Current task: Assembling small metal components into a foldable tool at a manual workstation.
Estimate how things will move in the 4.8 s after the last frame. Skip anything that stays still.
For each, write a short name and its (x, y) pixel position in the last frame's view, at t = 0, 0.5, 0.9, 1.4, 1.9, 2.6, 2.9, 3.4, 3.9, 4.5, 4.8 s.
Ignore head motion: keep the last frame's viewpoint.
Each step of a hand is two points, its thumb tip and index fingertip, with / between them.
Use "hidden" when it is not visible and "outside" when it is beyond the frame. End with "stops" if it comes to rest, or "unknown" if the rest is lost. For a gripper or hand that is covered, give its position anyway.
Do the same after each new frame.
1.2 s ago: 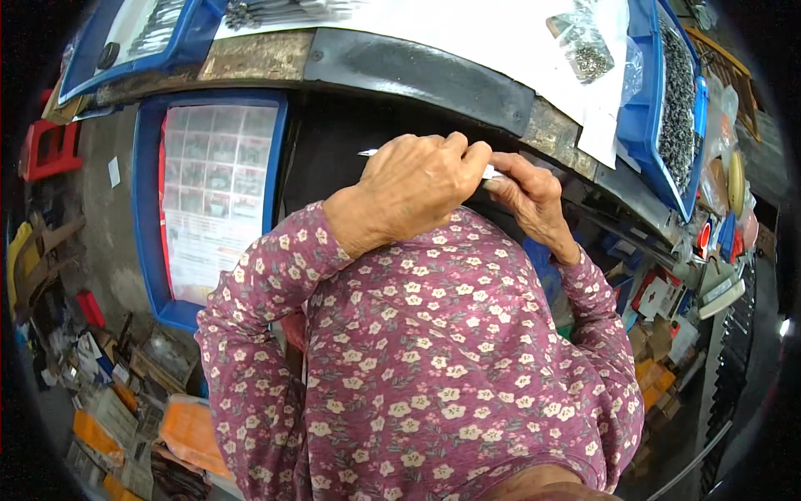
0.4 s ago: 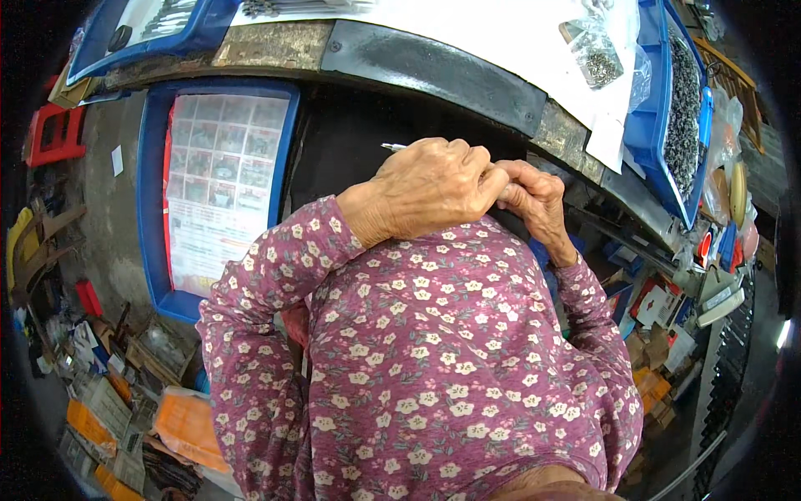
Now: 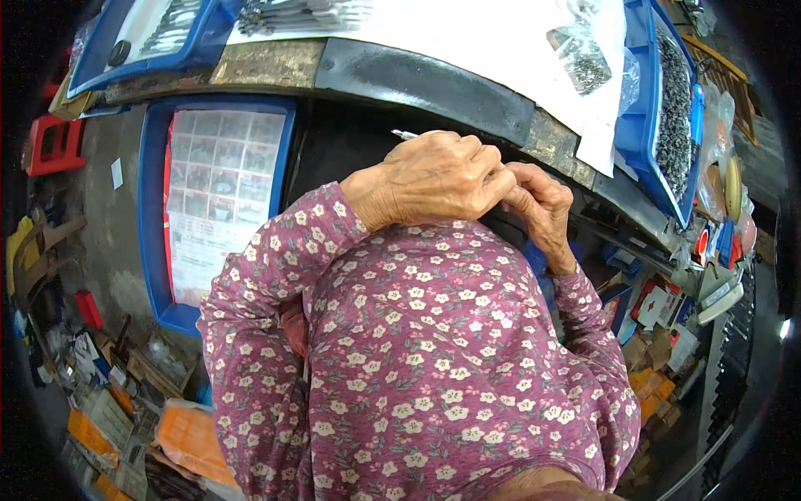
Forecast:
white and metal foldable compass tool: (473, 163) (538, 160) (580, 156) (573, 121) (565, 112) (570, 131) (520, 165) (494, 188) (487, 194) (455, 234) (449, 238)
left hand: (482, 182)/(483, 173) (541, 171)/(551, 159) (571, 164)/(586, 153) (569, 131)/(577, 112) (565, 120)/(569, 101) (565, 138)/(575, 126) (527, 170)/(525, 163) (504, 206)/(497, 195) (496, 212)/(494, 201) (459, 244)/(469, 236) (454, 246)/(462, 237)
right hand: (500, 191)/(496, 175) (553, 190)/(561, 169) (595, 178)/(600, 160) (595, 135)/(598, 111) (589, 122)/(587, 98) (593, 152)/(594, 127) (543, 190)/(547, 164) (511, 213)/(516, 195) (509, 216)/(514, 200) (475, 252)/(479, 232) (470, 255)/(474, 234)

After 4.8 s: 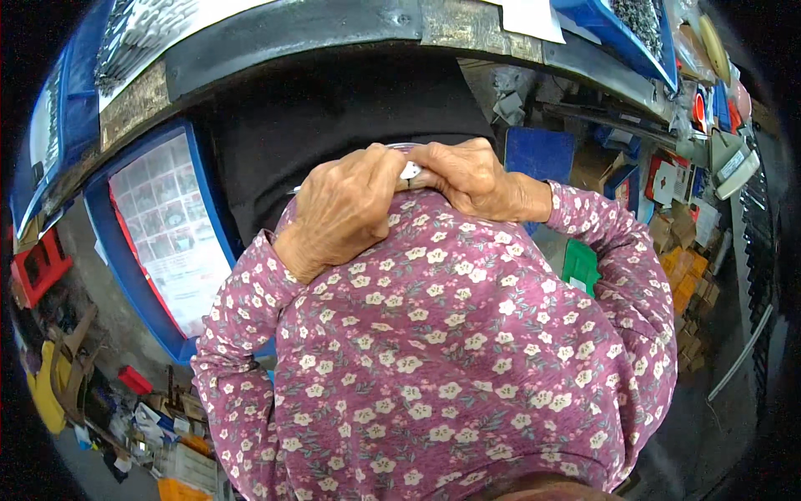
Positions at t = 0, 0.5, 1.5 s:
white and metal foldable compass tool: (380, 174) (382, 171) (367, 107)
left hand: (391, 180)/(394, 167) (392, 177)/(390, 171) (387, 113)/(386, 99)
right hand: (415, 183)/(409, 158) (416, 181)/(412, 158) (463, 45)/(452, 37)

